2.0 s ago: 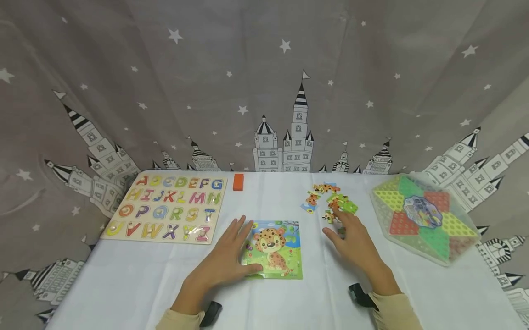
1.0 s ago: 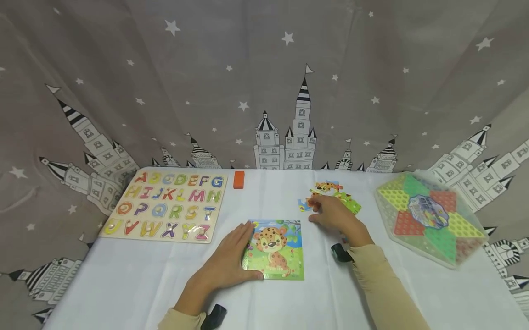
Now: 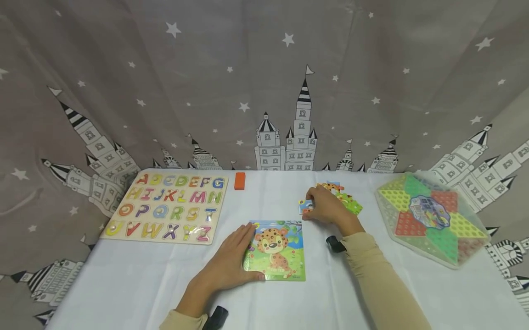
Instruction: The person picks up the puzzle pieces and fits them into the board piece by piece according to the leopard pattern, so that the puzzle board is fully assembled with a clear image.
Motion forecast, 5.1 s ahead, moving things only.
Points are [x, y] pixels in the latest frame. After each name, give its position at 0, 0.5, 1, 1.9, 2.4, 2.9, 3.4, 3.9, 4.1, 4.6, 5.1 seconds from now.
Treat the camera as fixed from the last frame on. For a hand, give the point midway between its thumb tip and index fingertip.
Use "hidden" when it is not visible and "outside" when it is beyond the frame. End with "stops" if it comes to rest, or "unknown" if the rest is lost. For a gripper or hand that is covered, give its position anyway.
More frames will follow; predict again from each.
blue corner puzzle piece with leopard ear: [306, 207] [262, 230] stops
leopard face puzzle piece: [322, 190] [322, 190] [322, 190] [320, 189] [307, 195] [276, 239] [274, 245] stops
right hand: [294, 208] [258, 227] [251, 232] [309, 189] [300, 187] [269, 233] [263, 246] [264, 246] [264, 247] [290, 221] [331, 213]

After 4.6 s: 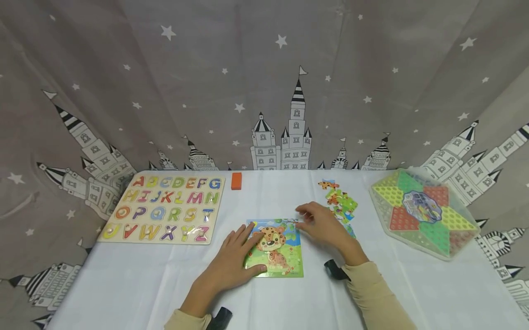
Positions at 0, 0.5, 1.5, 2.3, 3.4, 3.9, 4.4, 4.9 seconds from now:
leopard cheek edge puzzle piece: [330, 213] [330, 213] [323, 210] [254, 240] [255, 244] [255, 245] [258, 247] [258, 247]
right hand: [287, 219] [327, 211] [313, 207] [240, 239] [243, 244] [247, 243] [266, 246] [265, 247]

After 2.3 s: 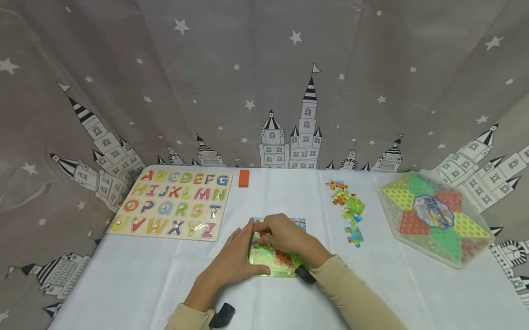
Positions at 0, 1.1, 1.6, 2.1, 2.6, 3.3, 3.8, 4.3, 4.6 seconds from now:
green puzzle piece with leopard paws: [341, 197] [341, 197] [341, 197] [341, 197] [341, 197] [341, 197] [342, 194] [323, 206] [289, 248]
right hand: [247, 236] [249, 241] [254, 241] [272, 245] [271, 246] [275, 236] [332, 193] [308, 198] [275, 244]

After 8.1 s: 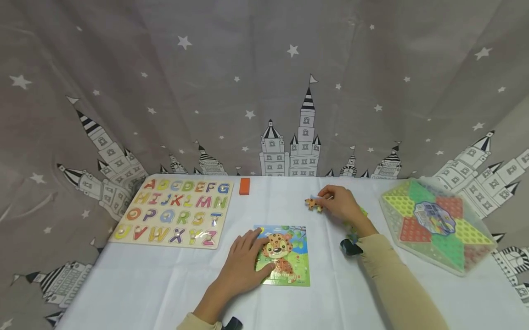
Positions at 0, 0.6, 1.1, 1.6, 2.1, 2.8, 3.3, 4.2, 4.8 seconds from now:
leopard forehead puzzle piece: [315, 204] [280, 235] stops
green corner puzzle piece with leopard tail: [359, 212] [359, 212] [359, 212] [359, 212] [359, 212] [359, 212] [350, 207] [339, 208] [338, 208]
right hand: [306, 200] [271, 232] [272, 234] [272, 232] [271, 233] [271, 231] [336, 204] [326, 206] [325, 208]

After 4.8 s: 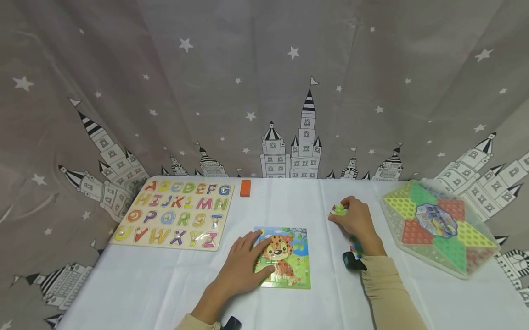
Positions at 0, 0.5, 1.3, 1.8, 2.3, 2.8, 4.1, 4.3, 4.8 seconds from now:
green corner puzzle piece with leopard tail: [339, 210] [325, 220] [297, 274] stops
green grass corner puzzle piece: [348, 220] [348, 220] [348, 220] [348, 220] [341, 219] [337, 216] [262, 269] stops
right hand: [326, 210] [311, 218] [282, 262] [282, 263] [319, 216] [324, 211] [271, 254] [277, 258] [277, 260]

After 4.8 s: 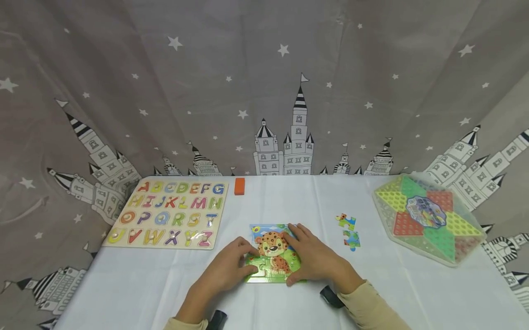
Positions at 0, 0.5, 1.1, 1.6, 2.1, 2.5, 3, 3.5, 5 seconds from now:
blue-green edge puzzle piece with orange tab: [346, 221] [346, 221] [347, 219] [346, 218] [291, 240] [291, 247] [291, 250] stops
blue corner puzzle piece with leaves: [351, 239] [351, 239] [351, 239] [351, 239] [351, 239] [351, 239] [351, 239] [351, 239] [293, 234]
right hand: [273, 256] [273, 256] [330, 216] [337, 220] [287, 233] [283, 241] [282, 245] [296, 240] [281, 231]

